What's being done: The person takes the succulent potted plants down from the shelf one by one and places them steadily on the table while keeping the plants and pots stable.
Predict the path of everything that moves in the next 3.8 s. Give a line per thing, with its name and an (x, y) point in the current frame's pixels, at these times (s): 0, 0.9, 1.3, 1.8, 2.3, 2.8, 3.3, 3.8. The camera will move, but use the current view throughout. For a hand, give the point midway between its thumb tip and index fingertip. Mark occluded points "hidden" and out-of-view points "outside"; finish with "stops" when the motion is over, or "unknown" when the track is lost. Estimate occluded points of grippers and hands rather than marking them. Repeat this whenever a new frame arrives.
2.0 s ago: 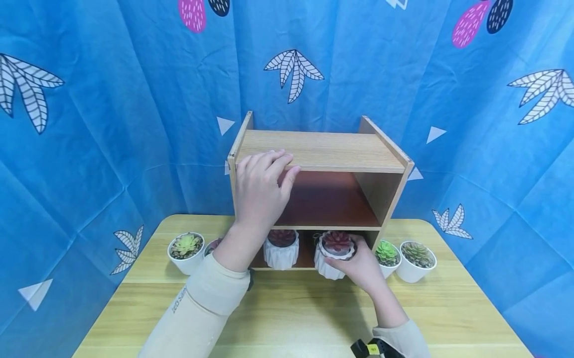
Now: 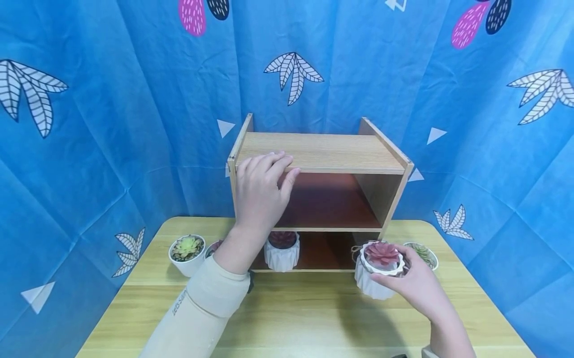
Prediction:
red succulent in white ribbed pot: (378, 270) (405, 264) (422, 257) (436, 249) (451, 242) (459, 243) (460, 245) (460, 248)
right hand: (379, 261) (406, 257) (425, 249) (443, 240) (458, 235) (465, 236) (467, 239) (468, 242)

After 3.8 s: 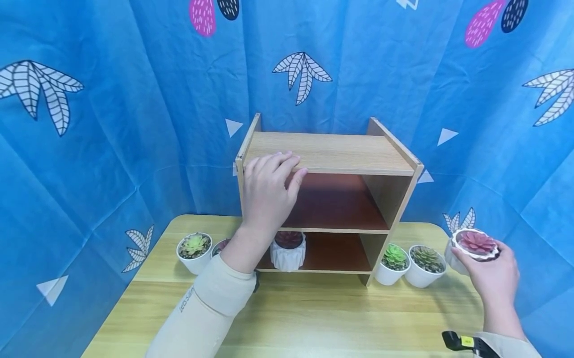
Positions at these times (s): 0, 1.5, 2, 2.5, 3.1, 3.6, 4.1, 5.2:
red succulent in white ribbed pot: (470, 252) (468, 268) (465, 272) (464, 274) (462, 275) (462, 274) (462, 274) hidden
right hand: (478, 246) (473, 261) (469, 265) unknown

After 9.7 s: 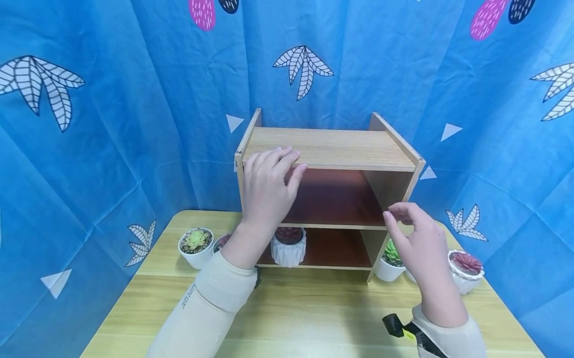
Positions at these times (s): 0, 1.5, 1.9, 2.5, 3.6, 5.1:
right hand: (385, 212) (362, 176) (355, 167) (341, 162) stops

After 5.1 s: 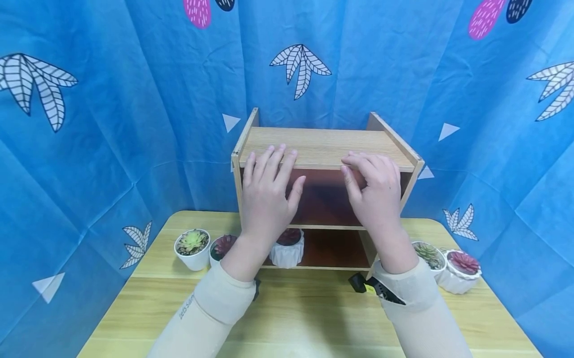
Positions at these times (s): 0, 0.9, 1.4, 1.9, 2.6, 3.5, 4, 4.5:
left hand: (296, 163) (295, 182) (291, 197) (287, 210) (283, 228) (279, 240) stops

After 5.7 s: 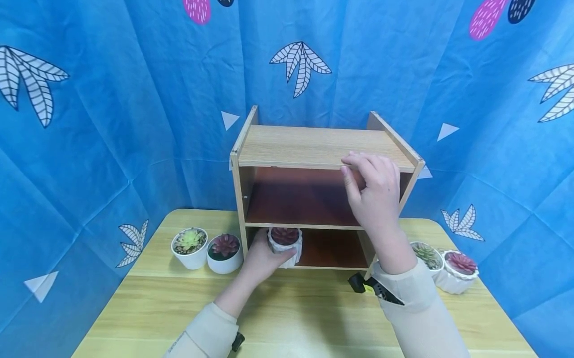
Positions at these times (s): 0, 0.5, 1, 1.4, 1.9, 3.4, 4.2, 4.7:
dark red succulent in white ribbed pot: (285, 247) (286, 247) (285, 251) (285, 254) (282, 259) (272, 272) (252, 276) (241, 272)
left hand: (279, 237) (281, 237) (282, 243) (281, 248) (278, 253) (268, 267) (249, 270) (237, 267)

